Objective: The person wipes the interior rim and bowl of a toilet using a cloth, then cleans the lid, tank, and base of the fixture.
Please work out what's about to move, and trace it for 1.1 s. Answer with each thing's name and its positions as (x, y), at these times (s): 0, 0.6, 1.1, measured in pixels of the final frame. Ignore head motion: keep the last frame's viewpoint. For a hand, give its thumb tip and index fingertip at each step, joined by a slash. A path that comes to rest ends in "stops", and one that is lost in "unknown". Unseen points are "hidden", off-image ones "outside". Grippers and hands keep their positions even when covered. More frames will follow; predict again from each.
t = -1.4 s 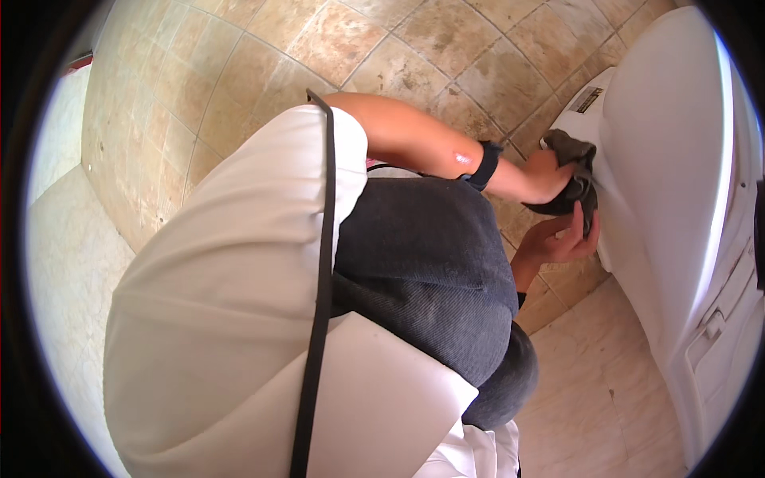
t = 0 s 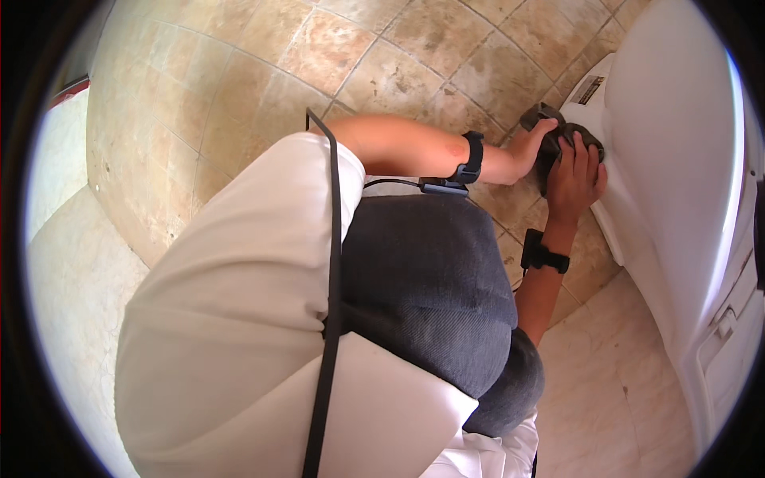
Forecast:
dark gray cleaning cloth: (562, 141) (615, 264) (560, 136)
left hand: (553, 122)/(557, 132) (616, 266)/(624, 253) (554, 126)/(566, 115)
right hand: (569, 148)/(567, 137) (613, 285)/(631, 281) (554, 165)/(572, 157)

